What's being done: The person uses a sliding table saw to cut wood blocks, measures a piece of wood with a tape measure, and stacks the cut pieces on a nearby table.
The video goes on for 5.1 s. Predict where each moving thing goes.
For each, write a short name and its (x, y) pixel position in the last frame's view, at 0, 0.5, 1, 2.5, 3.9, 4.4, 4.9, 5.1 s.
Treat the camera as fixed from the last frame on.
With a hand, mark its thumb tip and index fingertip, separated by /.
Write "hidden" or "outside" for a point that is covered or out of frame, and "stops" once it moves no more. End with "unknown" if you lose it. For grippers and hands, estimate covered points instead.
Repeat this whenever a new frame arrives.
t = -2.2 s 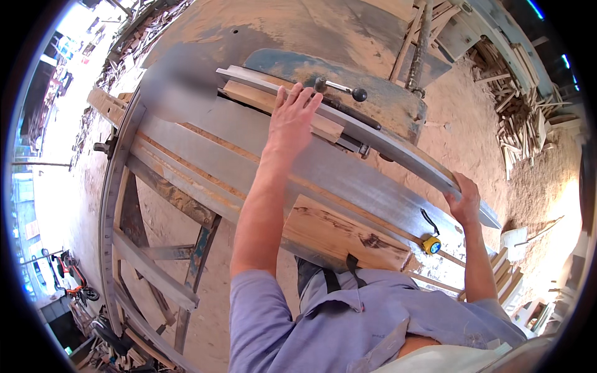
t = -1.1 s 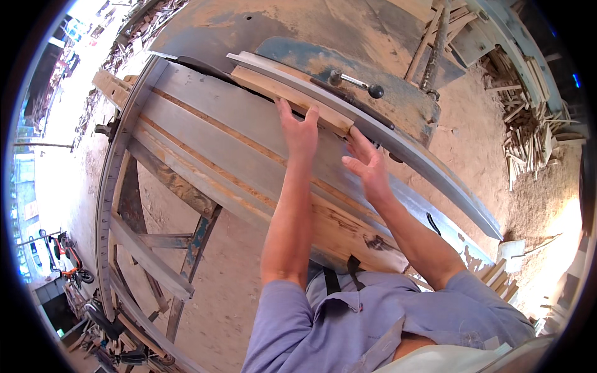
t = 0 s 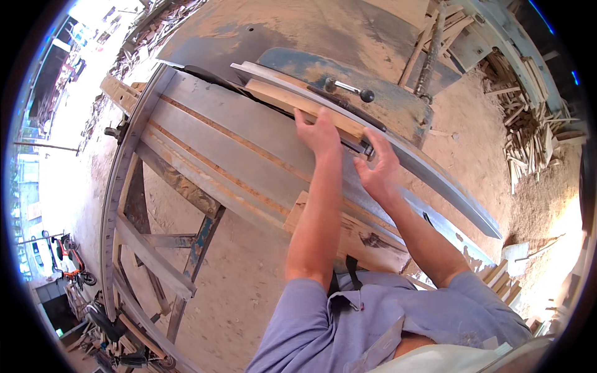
narrow wood strip: (306, 108) (354, 168) (321, 228) (339, 254) stops
yellow tape measure: hidden hidden hidden (386, 222) (411, 193) (393, 186) (412, 186) (408, 183)
left hand: (322, 111)/(293, 108) (380, 175)/(354, 151) (336, 238)/(323, 211) (341, 228)/(333, 188) (240, 179)/(236, 166) (306, 178)/(309, 175) (215, 170)/(226, 167) (256, 170)/(265, 168)
right hand: (355, 160)/(365, 130) (414, 219)/(406, 203) (414, 257)/(419, 239) (376, 235)/(376, 213) (405, 193)/(398, 188) (388, 187)/(385, 184) (407, 184)/(404, 177) (403, 181)/(400, 177)

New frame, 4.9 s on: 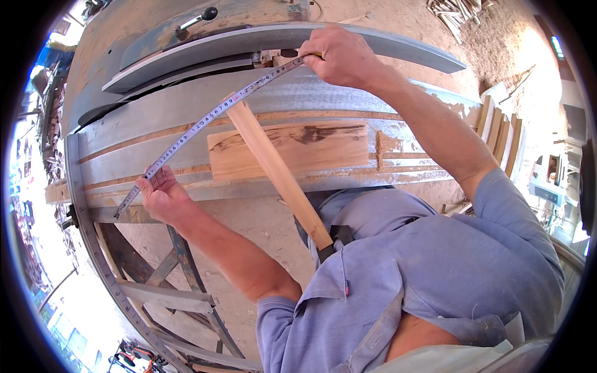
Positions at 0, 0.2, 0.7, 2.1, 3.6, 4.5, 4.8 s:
narrow wood strip: (281, 173) (281, 173) (281, 173) (281, 173) (448, 134) (451, 105) (451, 105)
wide wood block with dark knot: (290, 149) (290, 149) (290, 149) (290, 149) (290, 149) (287, 107) (266, 106)
yellow tape measure: (317, 57) (312, 57) (304, 61) (300, 67) (446, 149) stops
left hand: (140, 179)/(146, 170) (164, 151)/(172, 144) (194, 126)/(198, 122) (196, 128)/(203, 125) (330, 157)/(322, 115) (255, 158)/(229, 149) (277, 145)/(250, 132)
right hand: (309, 57)/(303, 55) (303, 58)/(299, 58) (299, 61)/(292, 64) (294, 66)/(291, 64) (451, 166)/(464, 142) (346, 116)/(353, 73) (329, 113)/(341, 63)

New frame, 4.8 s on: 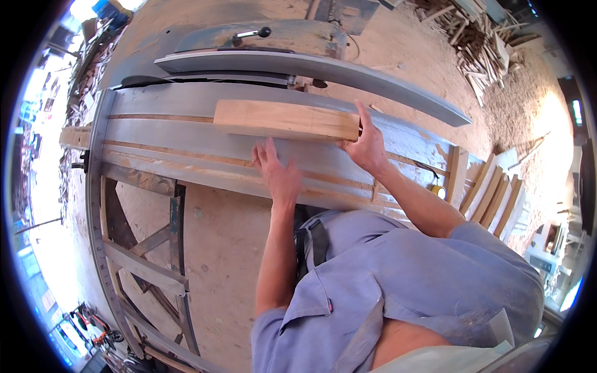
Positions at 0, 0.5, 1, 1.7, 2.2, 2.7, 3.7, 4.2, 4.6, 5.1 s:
wide wood block with dark knot: (287, 120) (250, 87) (222, 78) (207, 79) (201, 78) (193, 79) (180, 78) (174, 79) (169, 80) (166, 79)
metal sliding saw table: (285, 151) (285, 151) (285, 151) (245, 156) (242, 152) (236, 152) (223, 144) (217, 143) (213, 142) (210, 141)
left hand: (288, 158)/(269, 141) (221, 151)/(205, 146) (187, 204)/(171, 202) (195, 203)/(183, 203) (187, 201)/(180, 203) (181, 200)/(178, 202) (168, 197)/(165, 199) (163, 195)/(160, 197) (160, 194)/(156, 196) (156, 192)/(153, 194)
right hand: (339, 141)/(358, 100) (299, 120)/(287, 103) (250, 99)/(238, 91) (238, 99)/(223, 96) (228, 97)/(215, 95) (219, 96)/(207, 95) (200, 97)/(190, 98) (192, 99)/(183, 96) (186, 99)/(179, 96) (181, 99)/(175, 95)

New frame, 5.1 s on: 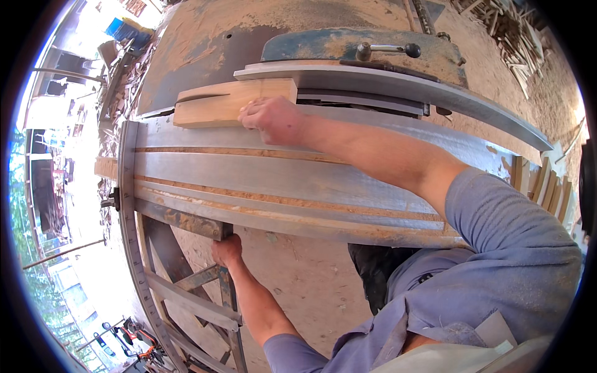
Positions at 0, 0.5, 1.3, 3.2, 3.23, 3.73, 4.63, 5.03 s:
wide wood block with dark knot: (235, 104) (229, 106) (221, 119) (204, 169) (204, 169) (204, 169) (204, 169) (265, 172)
reddish-grained wood strip: hidden hidden (229, 88) (255, 88) (255, 88) (259, 87) (172, 198) (172, 198)
metal sliding saw table: (294, 175) (291, 170) (295, 157) (246, 169) (247, 166) (255, 164) (233, 179) (281, 176)
left hand: (229, 239)/(224, 240) (224, 238)/(219, 239) (221, 233)/(217, 234) (175, 144)/(168, 129) (179, 135)/(172, 117) (209, 97)/(213, 78) (206, 250)/(197, 241) (223, 242)/(217, 241)
right hand: (260, 130)/(252, 126) (252, 129)/(245, 128) (254, 123)/(250, 125) (291, 203)/(290, 180) (291, 203)/(290, 180) (295, 205)/(294, 186) (269, 196)/(273, 165) (333, 191)/(337, 169)

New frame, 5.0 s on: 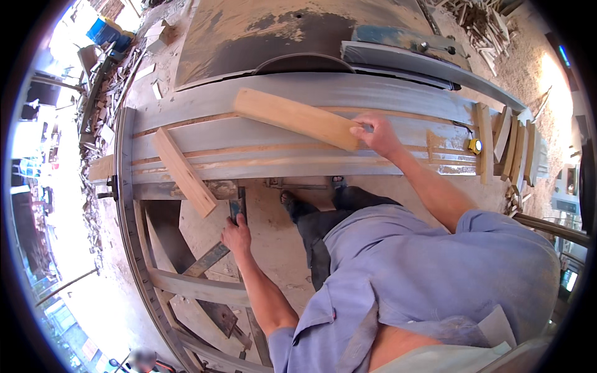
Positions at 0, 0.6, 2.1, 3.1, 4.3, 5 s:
wide wood block with dark knot: (297, 118) (340, 125) (379, 125) (379, 125) (388, 130) (388, 130)
yellow tape measure: (474, 145) (474, 145) (478, 145) (417, 192) (331, 180) (328, 166)
metal sliding saw table: (298, 133) (321, 128) (357, 131) stops
left hand: (239, 215)/(229, 219) (236, 213)/(224, 218) (357, 181)/(324, 177) (420, 183)/(418, 194) (336, 169)/(332, 179) (332, 158)/(331, 169)
right hand: (350, 134)/(349, 118) (397, 140)/(392, 112) (475, 150)/(469, 139) (419, 120)/(418, 121) (426, 158)/(422, 122) (429, 154)/(424, 118)

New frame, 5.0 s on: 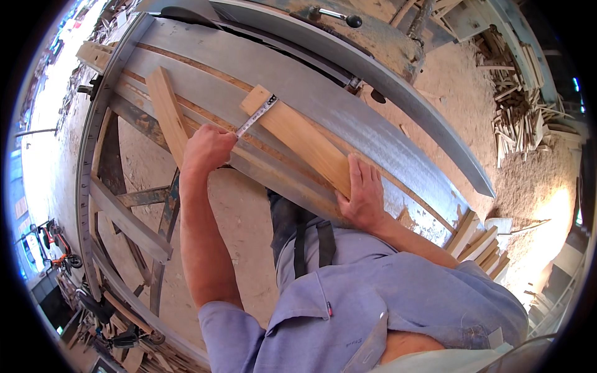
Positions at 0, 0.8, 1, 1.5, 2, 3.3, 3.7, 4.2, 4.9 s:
wide wood block with dark knot: (303, 142) (291, 121) (295, 115) (300, 119) (300, 119) (287, 45) (279, 41) (274, 39) (263, 37)
yellow tape measure: (222, 145) (260, 163) (289, 167) (292, 172) stops
long metal rip fence: (382, 79) (382, 79) (382, 79) (379, 80) (375, 79) (369, 73) stops
left hand: (227, 139)/(225, 149) (268, 153)/(260, 149) (296, 164)/(281, 148) (331, 60)/(340, 37) (338, 55)/(340, 41) (287, 74)/(260, 53) (299, 83)/(268, 59) (300, 80)/(265, 57) (299, 91)/(271, 59)
right hand: (342, 192)/(353, 153) (330, 169)/(343, 127) (341, 153)/(350, 117) (463, 135)/(463, 148) (466, 140)/(466, 154) (317, 80)/(302, 67) (302, 77)/(292, 64) (298, 70)/(286, 61) (280, 65)/(272, 58)

